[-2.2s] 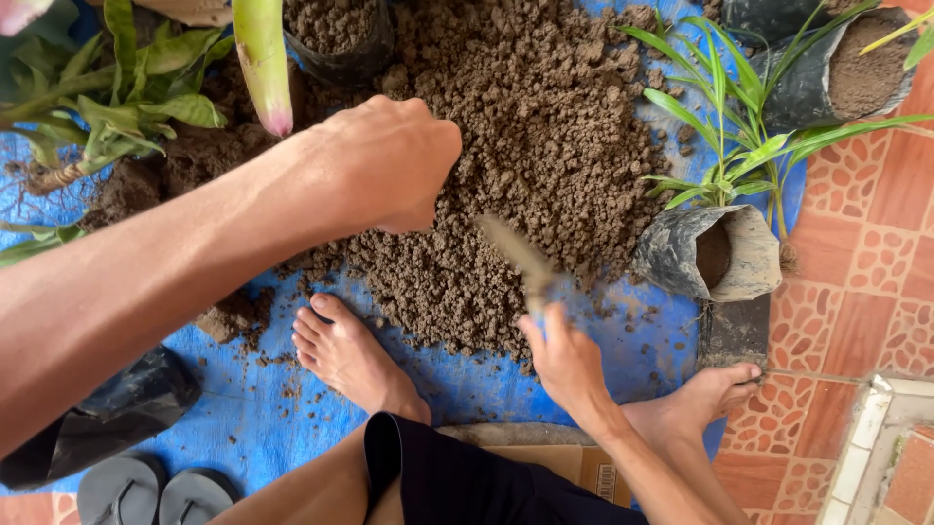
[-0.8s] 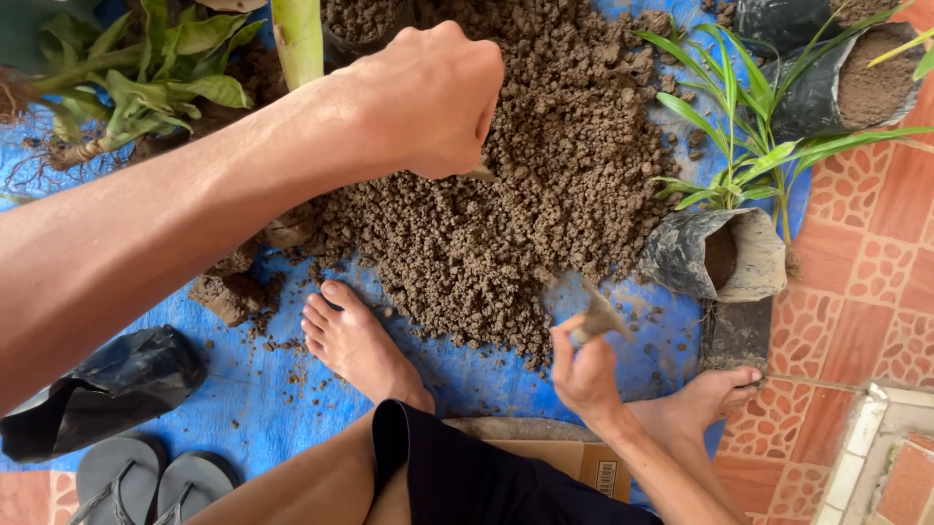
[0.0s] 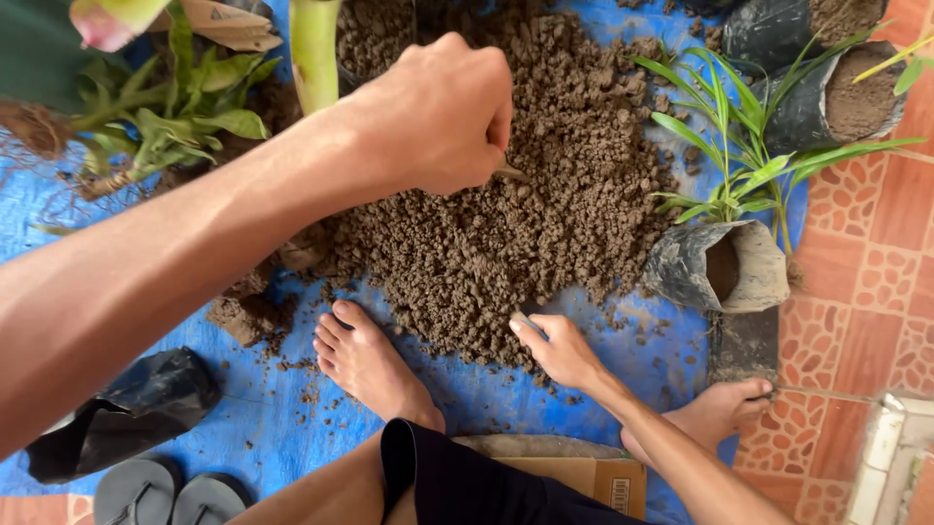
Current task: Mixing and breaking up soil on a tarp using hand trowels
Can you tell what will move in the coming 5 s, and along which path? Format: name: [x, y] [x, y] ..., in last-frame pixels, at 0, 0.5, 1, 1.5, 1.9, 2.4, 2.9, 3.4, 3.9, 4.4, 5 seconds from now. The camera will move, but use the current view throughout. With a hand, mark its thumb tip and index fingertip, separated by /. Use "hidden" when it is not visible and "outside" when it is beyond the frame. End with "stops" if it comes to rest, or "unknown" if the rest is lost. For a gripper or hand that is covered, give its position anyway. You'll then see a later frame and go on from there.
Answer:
blue-handled trowel: [520, 316] [532, 260] [600, 298] [557, 267] [540, 262] [533, 287] [554, 273] [540, 317] [544, 268] [526, 285] [559, 268]
yellow-handled trowel: [506, 171] [500, 213] [496, 247] [461, 219] [444, 207] [460, 202] [477, 196] [495, 190] [446, 190] [446, 222] hidden
left hand: [469, 144]/[487, 157] [409, 161]/[415, 163] [461, 223]/[462, 240] [447, 195]/[450, 197] [421, 174]/[428, 170] [457, 211]/[469, 228] [499, 245]/[509, 234] [464, 160]/[474, 176] [414, 159]/[429, 171] [430, 181]/[430, 190] [473, 236]/[465, 257]
right hand: [520, 327]/[542, 355] [552, 314]/[558, 304] [611, 359]/[604, 354] [553, 274]/[550, 289] [543, 314]/[550, 318] [539, 337]/[540, 343] [545, 320]/[560, 318] [553, 326]/[570, 360] [543, 315]/[547, 317] [537, 336]/[544, 343] [565, 332]/[570, 317]

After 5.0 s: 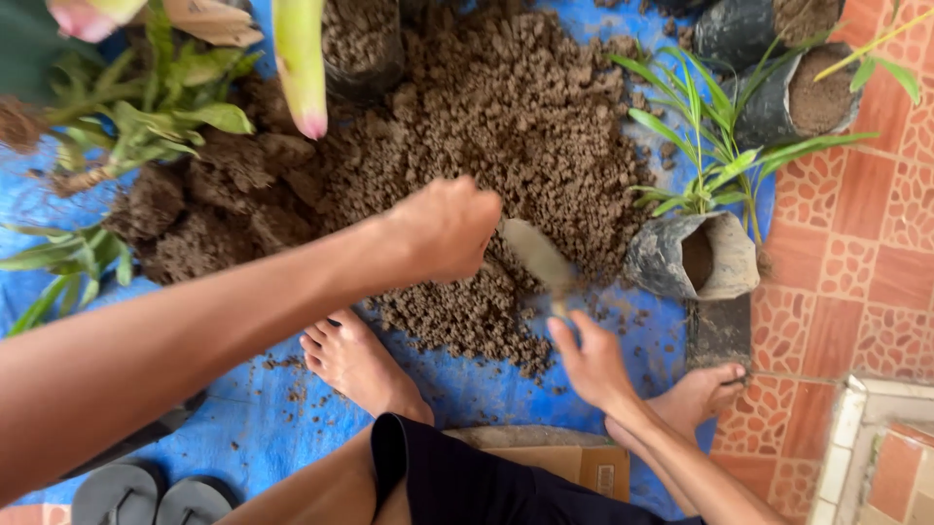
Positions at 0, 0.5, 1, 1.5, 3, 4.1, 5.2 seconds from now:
blue-handled trowel: [546, 265] [546, 297] [525, 292] [520, 299] [579, 290] [500, 295] [593, 291]
yellow-handled trowel: hidden hidden [484, 216] [471, 236] hidden [501, 187] [481, 238]
left hand: [462, 234]/[454, 255] [472, 216]/[469, 236] [449, 196]/[447, 208] [455, 218]/[454, 223] [459, 237]/[465, 240] [462, 159]/[471, 167] [471, 237]/[469, 261]
right hand: [553, 327]/[558, 313] [563, 325]/[558, 353] [531, 332]/[535, 336] [545, 355]/[546, 365] [570, 351]/[578, 356] [495, 306]/[503, 332] [618, 325]/[606, 348]

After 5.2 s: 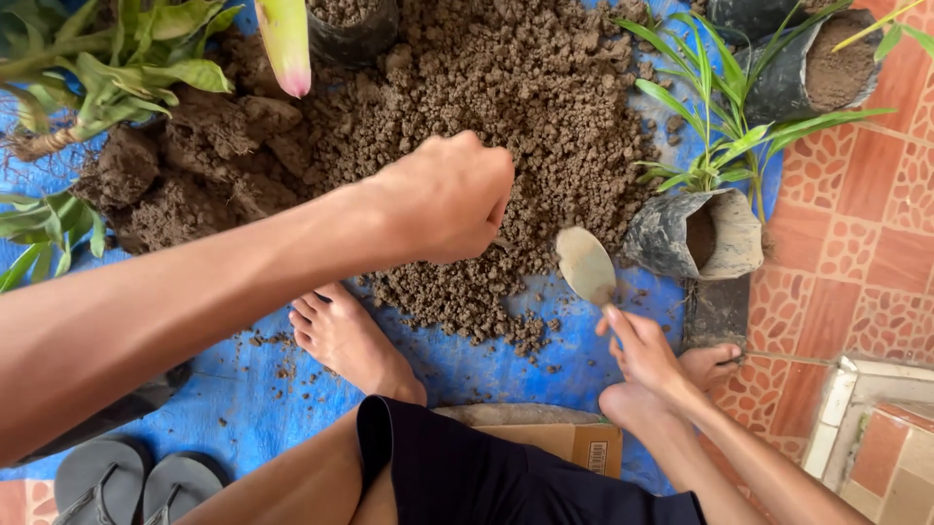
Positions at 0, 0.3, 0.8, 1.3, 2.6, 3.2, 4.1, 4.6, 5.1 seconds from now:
blue-handled trowel: [591, 273] [530, 221] [506, 269] [523, 244] [532, 321] [516, 244] [576, 226] [541, 240] [559, 316]
yellow-handled trowel: [482, 209] [477, 222] [450, 170] hidden [490, 175] [448, 150] hidden hidden [498, 181]
left hand: [471, 208]/[469, 234] [479, 198]/[456, 210] [436, 146]/[439, 161] [448, 190]/[465, 190] [459, 156]/[460, 156] [405, 119]/[419, 122] [471, 257]/[479, 258] [478, 242]/[484, 245] [460, 163]/[465, 174]
right hand: [615, 307]/[602, 330] [526, 237]/[531, 246] [512, 310]/[524, 305] [523, 288]/[540, 305] [554, 345]/[557, 367] [531, 291]/[536, 273] [558, 296]/[558, 304] [525, 297]/[534, 296] [590, 349]/[584, 362]

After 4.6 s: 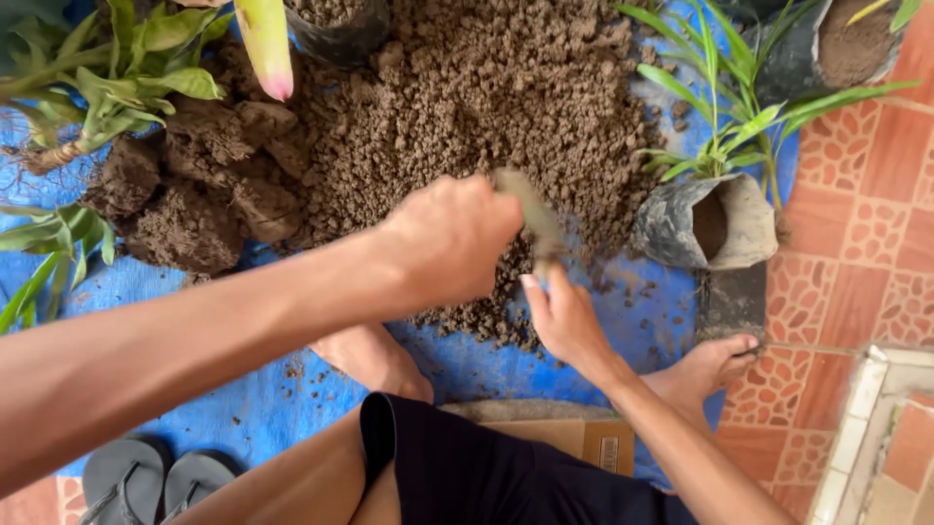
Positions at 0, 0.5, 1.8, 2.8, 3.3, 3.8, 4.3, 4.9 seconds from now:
blue-handled trowel: [537, 226] [559, 302] [524, 235] [543, 230] [552, 283] [480, 244] [577, 292] [508, 262]
yellow-handled trowel: hidden [482, 170] hidden hidden hidden [454, 111] [441, 112] [424, 114]
left hand: [466, 234]/[473, 237] [441, 152]/[447, 164] [452, 192]/[465, 188] [450, 198]/[442, 189] [477, 189]/[483, 187] [413, 68]/[410, 97] [444, 207]/[450, 223] [381, 101]/[398, 102]
right hand: [522, 286]/[532, 284] [592, 335]/[587, 349] [523, 293]/[528, 300] [550, 297]/[555, 308] [578, 310]/[566, 333] [505, 290]/[514, 280] [598, 335]/[593, 348] [497, 277]/[493, 275]

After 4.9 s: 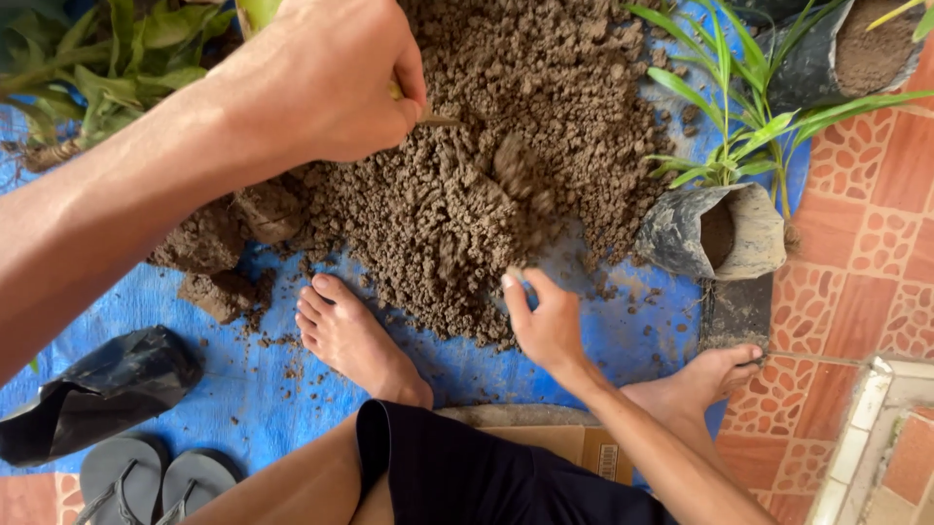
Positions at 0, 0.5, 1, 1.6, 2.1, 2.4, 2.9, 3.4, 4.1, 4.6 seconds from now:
blue-handled trowel: [515, 265] [493, 251] [538, 199] [536, 221] [544, 231] [572, 176] [535, 151] [626, 280] [520, 237] [365, 325]
yellow-handled trowel: [429, 117] [443, 131] hidden hidden hidden [482, 203] [439, 173] [418, 152] [423, 26] [487, 58]
left hand: [386, 104]/[403, 104] [406, 114]/[419, 124] [452, 166]/[450, 199] [445, 132]/[456, 162] [450, 144]/[461, 159] [446, 169]/[448, 174] [409, 136]/[428, 141] [378, 156]/[389, 160] [367, 53]/[381, 47] [434, 74]/[430, 83]
right hand: [504, 281]/[500, 278] [523, 298]/[529, 307] [542, 253]/[557, 268] [541, 263]/[557, 274] [553, 275]/[564, 303] [576, 233]/[578, 256] [551, 213]/[560, 231] [647, 323]/[655, 334] [539, 280]/[553, 284] [405, 351]/[414, 381]

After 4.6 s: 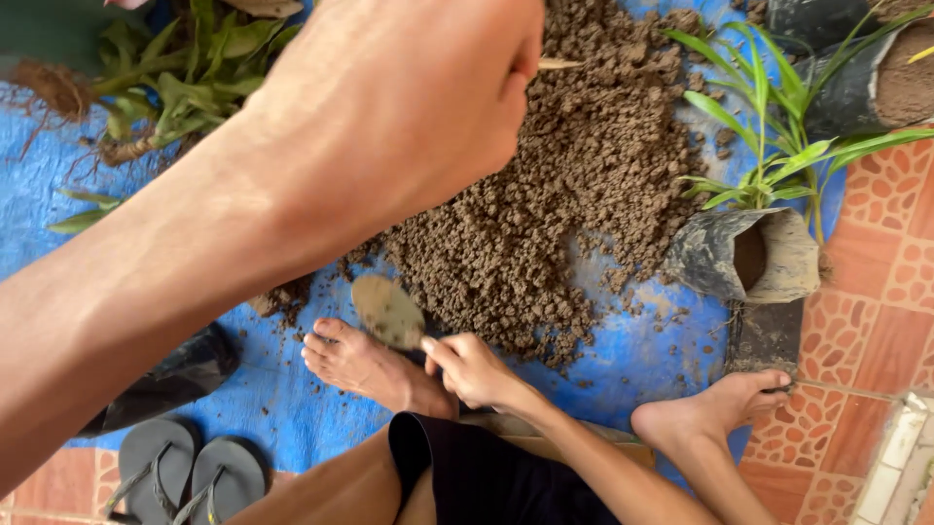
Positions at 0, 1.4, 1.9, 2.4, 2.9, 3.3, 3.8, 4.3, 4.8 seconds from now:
blue-handled trowel: [394, 318] [516, 272] [460, 341] [516, 290] [463, 297] [512, 284] [429, 269] [475, 268] hidden
yellow-handled trowel: [550, 64] [514, 121] [525, 123] [543, 136] [544, 138] [545, 127] [544, 126] [556, 127] [556, 128]
left hand: [498, 77]/[492, 86] [459, 131]/[448, 135] [469, 127]/[448, 134] [480, 137]/[469, 125] [475, 146]/[472, 125] [481, 140]/[463, 124] [477, 136]/[469, 118] [495, 136]/[478, 121] [498, 133]/[489, 118]
right hand: [430, 347]/[437, 378] [509, 306]/[497, 332] [496, 364]/[511, 390] [545, 319]/[545, 362] [488, 329]/[489, 360] [517, 294]/[503, 326] [437, 288]/[438, 322] [491, 301]/[482, 346] [429, 224]/[425, 259]

